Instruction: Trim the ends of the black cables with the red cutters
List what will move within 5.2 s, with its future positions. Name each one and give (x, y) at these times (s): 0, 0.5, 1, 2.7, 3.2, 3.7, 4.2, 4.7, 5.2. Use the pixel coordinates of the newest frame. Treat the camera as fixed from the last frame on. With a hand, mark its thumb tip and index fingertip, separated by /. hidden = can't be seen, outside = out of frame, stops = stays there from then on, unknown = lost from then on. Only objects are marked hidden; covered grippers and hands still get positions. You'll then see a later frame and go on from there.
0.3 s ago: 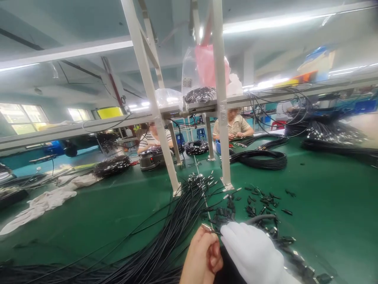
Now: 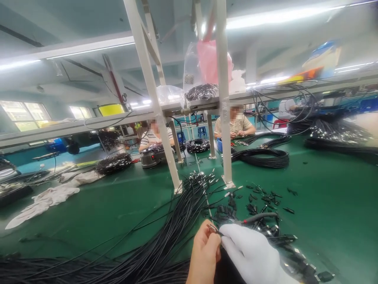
black cable with silver connector: (214, 229) (215, 225) (215, 227) (221, 232) (225, 229) (225, 231) (224, 233) (222, 233) (213, 223)
left hand: (221, 235)/(213, 238) (223, 230)/(217, 240) (225, 231)/(217, 236) (242, 238)/(224, 245) (234, 231)/(230, 239) unknown
right hand: (228, 235)/(228, 247) (223, 233)/(230, 252) (237, 235)/(226, 227) (232, 230)/(232, 238) (233, 229)/(227, 235) unknown

